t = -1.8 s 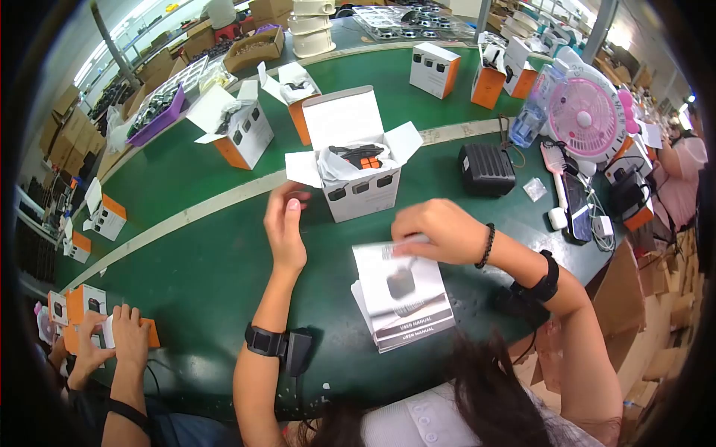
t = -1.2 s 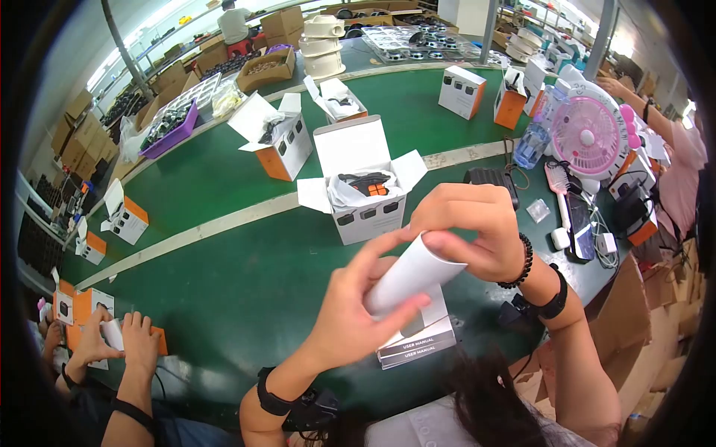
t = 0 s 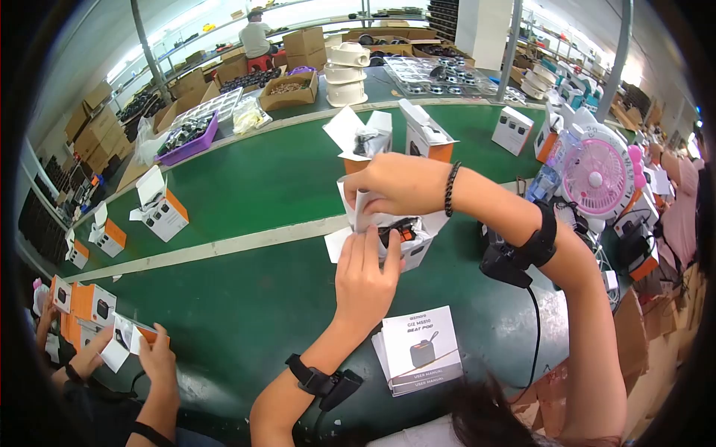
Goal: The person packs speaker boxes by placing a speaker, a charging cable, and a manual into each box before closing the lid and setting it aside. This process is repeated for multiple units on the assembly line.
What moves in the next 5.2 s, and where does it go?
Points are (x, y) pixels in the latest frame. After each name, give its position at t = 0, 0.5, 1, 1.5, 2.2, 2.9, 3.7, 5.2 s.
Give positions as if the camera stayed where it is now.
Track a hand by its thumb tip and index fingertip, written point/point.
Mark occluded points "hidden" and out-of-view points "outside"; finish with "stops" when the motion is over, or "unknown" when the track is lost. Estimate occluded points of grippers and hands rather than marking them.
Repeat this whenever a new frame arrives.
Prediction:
white and orange speaker box: (397, 240) (397, 245) (395, 244) (386, 247) (371, 248) (361, 252) (352, 257) (454, 140)
white and orange speaker box: (164, 215) (164, 215) (164, 215) (164, 215) (164, 215) (164, 215) (164, 215) (205, 205)
white user manual: (367, 212) (348, 217) (352, 229) hidden hidden hidden hidden hidden
left hand: (401, 261)/(394, 233) (391, 262)/(385, 234) (387, 265)/(384, 232) (373, 270)/(377, 231) (314, 245)/(316, 218) (345, 254)/(345, 228) (322, 255)/(335, 238) (206, 210)/(196, 199)
right hand: (371, 211)/(358, 203) (357, 220)/(356, 202) (350, 228)/(354, 222) (349, 228)/(352, 222) (365, 200)/(358, 197) (378, 224)/(361, 222) (367, 250)/(350, 235) (363, 306)/(352, 264)

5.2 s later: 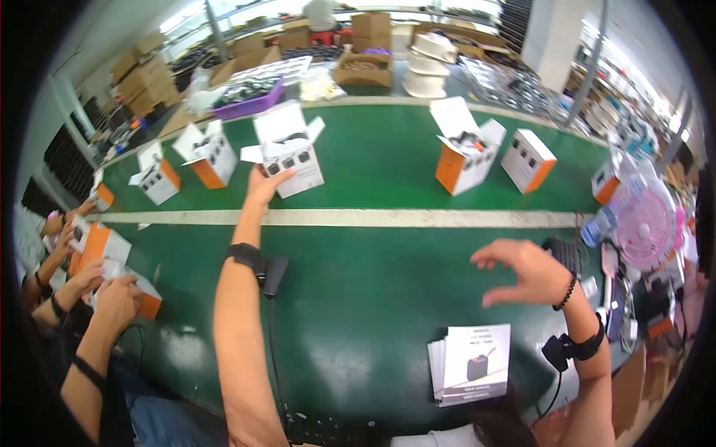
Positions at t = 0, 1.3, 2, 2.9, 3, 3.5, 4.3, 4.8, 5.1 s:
white and orange speaker box: (293, 165) (429, 271) (366, 271) (275, 270) (262, 271) (248, 274) (193, 274) (338, 171) (335, 154)
white and orange speaker box: (160, 181) (160, 181) (160, 181) (160, 181) (160, 181) (160, 181) (160, 181) (160, 181) (206, 173)
white user manual: (477, 360) (447, 301) (340, 231) hidden hidden hidden hidden hidden hidden
left hand: (293, 171)/(279, 157) (452, 336)/(448, 307) (359, 291)/(357, 262) (294, 289)/(287, 259) (278, 289)/(270, 259) (251, 255)/(265, 236) (221, 292)/(227, 269) (193, 200)/(180, 184) (209, 177)/(202, 161)
right hand: (486, 302)/(479, 261) (464, 326)/(464, 290) (346, 227)/(340, 213) (275, 245)/(278, 237) (271, 238)/(268, 236) (284, 240)/(285, 220) (262, 292)/(235, 263) (365, 196)/(362, 151) (260, 298)/(276, 266)

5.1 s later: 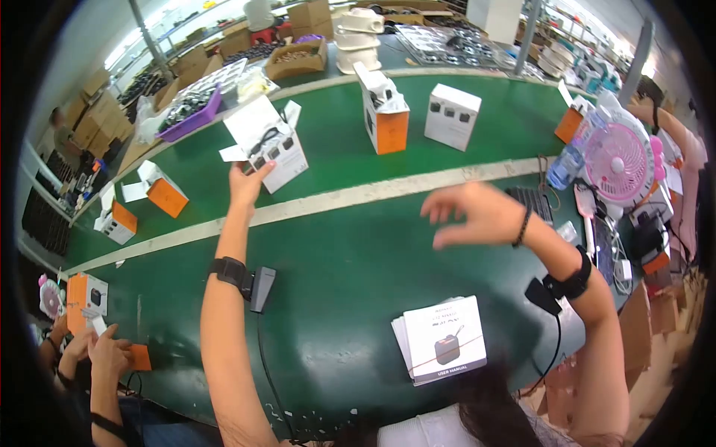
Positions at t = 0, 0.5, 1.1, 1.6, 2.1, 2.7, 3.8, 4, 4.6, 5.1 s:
white and orange speaker box: (277, 156) (360, 241) (352, 237) (352, 237) (352, 237) (330, 250) (257, 268) (239, 273) (188, 287) (151, 298)
white user manual: (444, 339) (421, 342) (392, 288) (345, 319) (306, 256) (242, 226) (212, 244) hidden hidden hidden
left hand: (274, 163)/(254, 149) (351, 268)/(331, 237) (299, 285)/(281, 242) (348, 376)/(340, 318) (262, 303)/(273, 295) (265, 299)/(251, 277) (214, 300)/(201, 279) (204, 302)/(191, 281) (154, 269)/(159, 248) (138, 308)/(139, 288)
right hand: (439, 246)/(434, 217) (413, 330)/(424, 315) (420, 272)/(414, 267) (324, 346)/(293, 321) (259, 283)/(249, 249) (213, 229)/(200, 212) (191, 256)/(190, 247) (186, 259)/(186, 255) (205, 258)/(203, 236) (158, 307)/(150, 286)

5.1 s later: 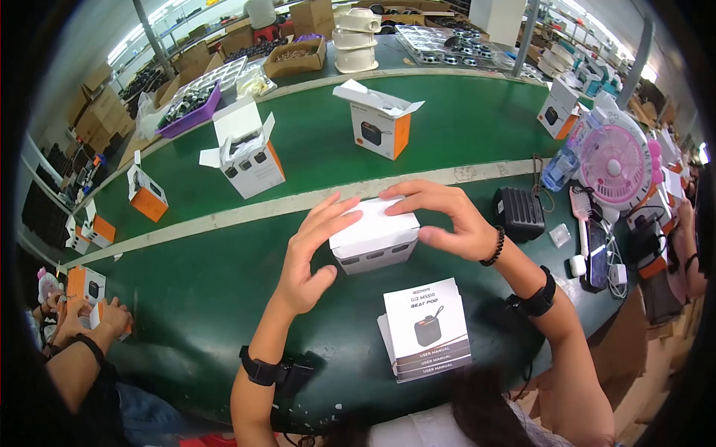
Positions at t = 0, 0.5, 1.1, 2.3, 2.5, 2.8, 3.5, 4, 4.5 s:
white and orange speaker box: (375, 236) (350, 239) (330, 250) (345, 226) (305, 177) (368, 118) stops
white and orange speaker box: (148, 197) (148, 197) (148, 197) (148, 197) (148, 197) (148, 197) (301, 216) (333, 242) (333, 242)
white user manual: (426, 324) (426, 324) (426, 324) (426, 324) (426, 324) (426, 324) (416, 334) (374, 334) (365, 296)
left hand: (341, 256)/(362, 222) (332, 250)/(348, 220) (327, 253)/(333, 222) (332, 254)/(350, 212) (266, 197)/(238, 166) (221, 173)/(183, 176) (336, 253)/(271, 212) (296, 348)/(352, 269) (350, 322)/(366, 295)
right hand: (415, 236)/(394, 214) (389, 248)/(365, 224) (389, 230)/(366, 220) (386, 246)/(361, 222) (348, 187)/(327, 160) (329, 188)/(303, 157) (412, 311)/(421, 298) (395, 310)/(398, 292) (368, 323)/(348, 294)

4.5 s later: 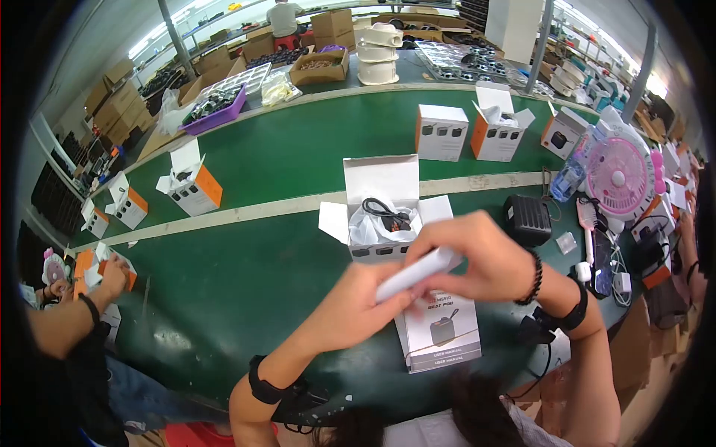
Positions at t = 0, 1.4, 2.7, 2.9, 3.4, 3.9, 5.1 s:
white and orange speaker box: (384, 232) (359, 235) (302, 249) (291, 254) (260, 265) (236, 266) (186, 276)
white user manual: (417, 274) (334, 212) hidden hidden hidden hidden hidden
left hand: (409, 292)/(420, 272) (363, 264)/(372, 242) (302, 276)/(310, 256) (286, 282)/(283, 253) (227, 258)/(240, 222) (223, 269)/(221, 247) (186, 290)/(186, 262)
right hand: (427, 290)/(414, 265) (355, 221)/(340, 210) (292, 235)/(289, 229) (283, 237)/(278, 236) (274, 286)/(253, 276) (284, 236)/(279, 221) (198, 290)/(189, 257)

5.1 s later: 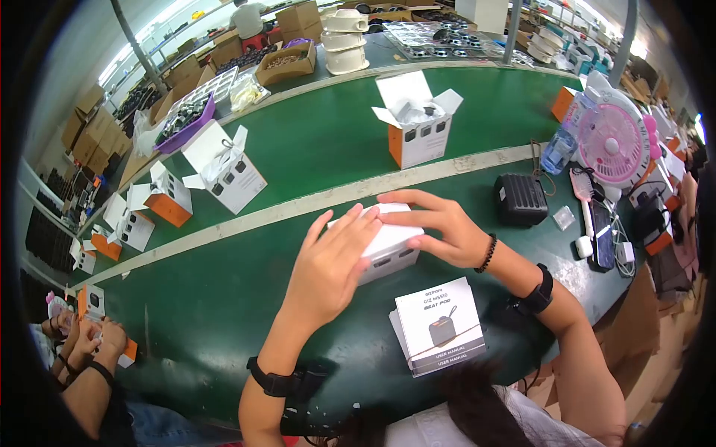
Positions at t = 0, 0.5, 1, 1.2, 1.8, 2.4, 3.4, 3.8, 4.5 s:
white and orange speaker box: (380, 242) (342, 152) (318, 134) stops
white and orange speaker box: (168, 198) (168, 198) (177, 194) (175, 198) (255, 283) (147, 318) (123, 316) (147, 308) (124, 314)
white user manual: (440, 323) (440, 323) (440, 323) (414, 344) (383, 354) (311, 369) (237, 213) (186, 271) (169, 275)
left hand: (371, 265)/(381, 224) (264, 222)/(244, 198) (191, 184)/(175, 196) (183, 195)/(172, 203) (261, 316)/(255, 263) (208, 416)/(226, 380) (149, 329)/(121, 300) (160, 322)/(151, 308) (139, 326)/(131, 314)
right hand: (407, 253)/(387, 216) (362, 159)/(355, 113) (375, 329)/(368, 300) (373, 345)/(372, 326) (321, 349)/(332, 338) (174, 378)/(162, 364) (123, 274)/(108, 261) (127, 287)/(121, 285) (125, 295)/(119, 288)

